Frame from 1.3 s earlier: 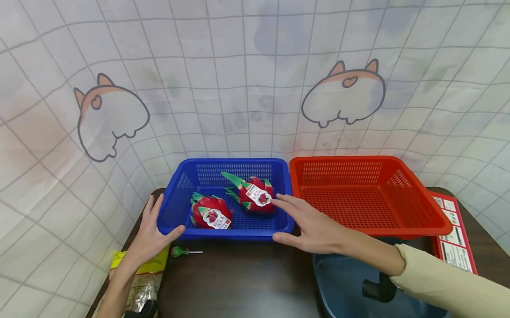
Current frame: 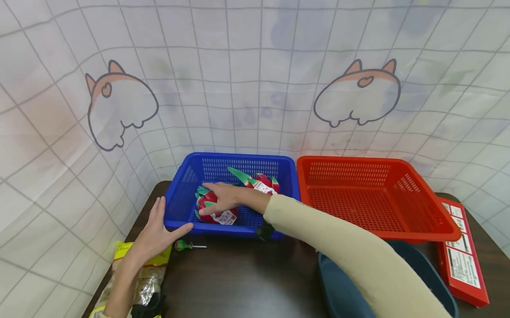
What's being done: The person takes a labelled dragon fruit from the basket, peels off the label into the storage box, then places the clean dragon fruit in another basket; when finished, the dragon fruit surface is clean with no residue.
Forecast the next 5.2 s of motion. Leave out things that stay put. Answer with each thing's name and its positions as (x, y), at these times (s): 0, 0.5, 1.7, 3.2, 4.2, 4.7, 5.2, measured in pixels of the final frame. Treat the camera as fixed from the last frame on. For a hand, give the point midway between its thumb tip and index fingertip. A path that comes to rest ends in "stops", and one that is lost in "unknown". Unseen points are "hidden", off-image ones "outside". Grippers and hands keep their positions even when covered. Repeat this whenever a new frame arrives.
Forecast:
red dragon fruit with green tips: (215, 208) (215, 208) (216, 208) (223, 197) (228, 196) (238, 214) (252, 258)
white printed fruit label: (225, 217) (225, 217) (224, 215) (233, 203) (241, 202) (258, 220) (278, 263)
right hand: (204, 196) (202, 195) (208, 200) (215, 183) (219, 180) (227, 198) (240, 239)

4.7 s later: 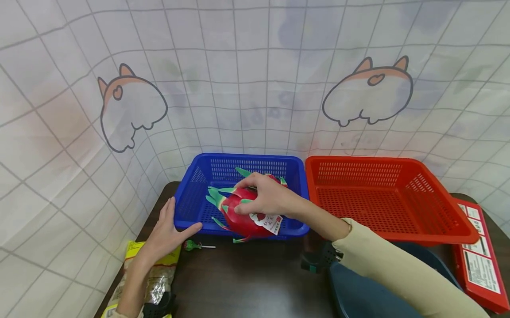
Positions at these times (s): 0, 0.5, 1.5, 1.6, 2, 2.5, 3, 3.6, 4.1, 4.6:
red dragon fruit with green tips: (247, 215) (261, 259) (257, 301) (257, 302) (255, 306) (255, 304) (257, 298) (264, 300) stops
white printed fruit label: (267, 221) (287, 265) (290, 315) (290, 317) (287, 310) (282, 303) (278, 296) (286, 294) stops
right hand: (235, 198) (249, 239) (249, 292) (250, 295) (249, 301) (248, 295) (256, 286) (280, 281) (284, 277) (283, 278)

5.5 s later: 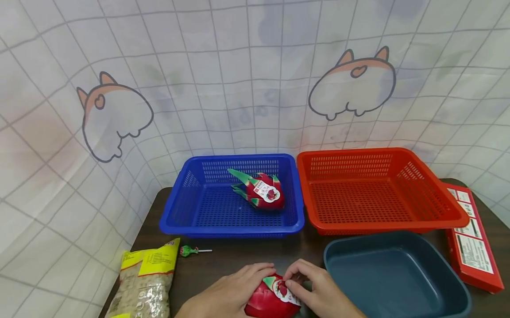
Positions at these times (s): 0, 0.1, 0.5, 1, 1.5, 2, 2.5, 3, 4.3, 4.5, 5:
white printed fruit label: (285, 291) (286, 291) (287, 291) (289, 292) (289, 294) (297, 293) (307, 285) (344, 256) (354, 262) (352, 265) (351, 272)
right hand: (283, 276) (284, 277) (285, 275) (287, 274) (287, 274) (289, 270) (298, 264) (332, 240) (345, 252) (342, 256) (342, 264)

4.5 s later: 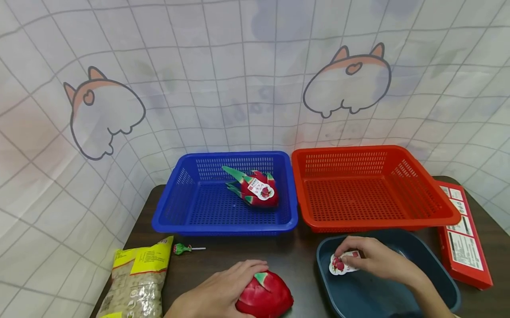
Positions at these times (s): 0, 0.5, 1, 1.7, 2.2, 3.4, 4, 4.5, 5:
red dragon fruit with green tips: (258, 295) (258, 295) (258, 295) (258, 294) (258, 294) (259, 296) (259, 296) (261, 296) (279, 275)
left hand: (264, 285) (264, 285) (264, 285) (263, 285) (264, 285) (264, 287) (264, 287) (266, 288) (284, 266)
right hand: (335, 254) (335, 262) (333, 263) (335, 267) (338, 269) (426, 199) (441, 203) (436, 204) (437, 203)

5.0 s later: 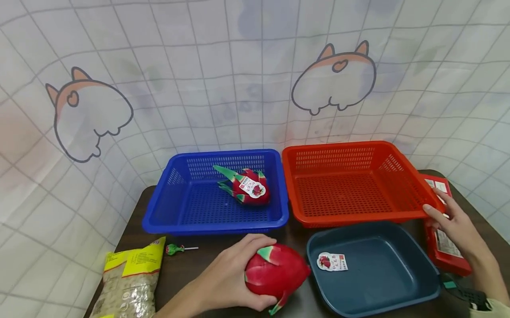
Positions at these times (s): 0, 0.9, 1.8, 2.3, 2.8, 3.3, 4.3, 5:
red dragon fruit with green tips: (271, 270) (363, 159) (371, 168) (368, 172) (366, 175) (361, 177) stops
left hand: (276, 262) (362, 159) (370, 169) (367, 171) (367, 171) (360, 168) (342, 194) (304, 209)
right hand: (421, 195) (422, 196) (423, 197) (422, 195) (425, 199) (424, 196) (433, 197) (413, 189)

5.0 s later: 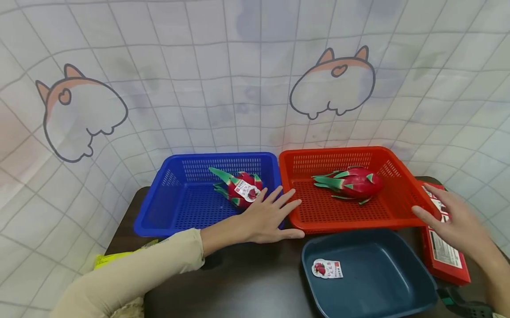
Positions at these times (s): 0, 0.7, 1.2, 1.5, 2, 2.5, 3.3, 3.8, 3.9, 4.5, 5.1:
left hand: (300, 215) (260, 220) (227, 218) (210, 213) (177, 204) (164, 207) unknown
right hand: (410, 196) (319, 205) (284, 204) (269, 201) (241, 175) (230, 171) (225, 176) (233, 178) (233, 179) (232, 177) (228, 174)

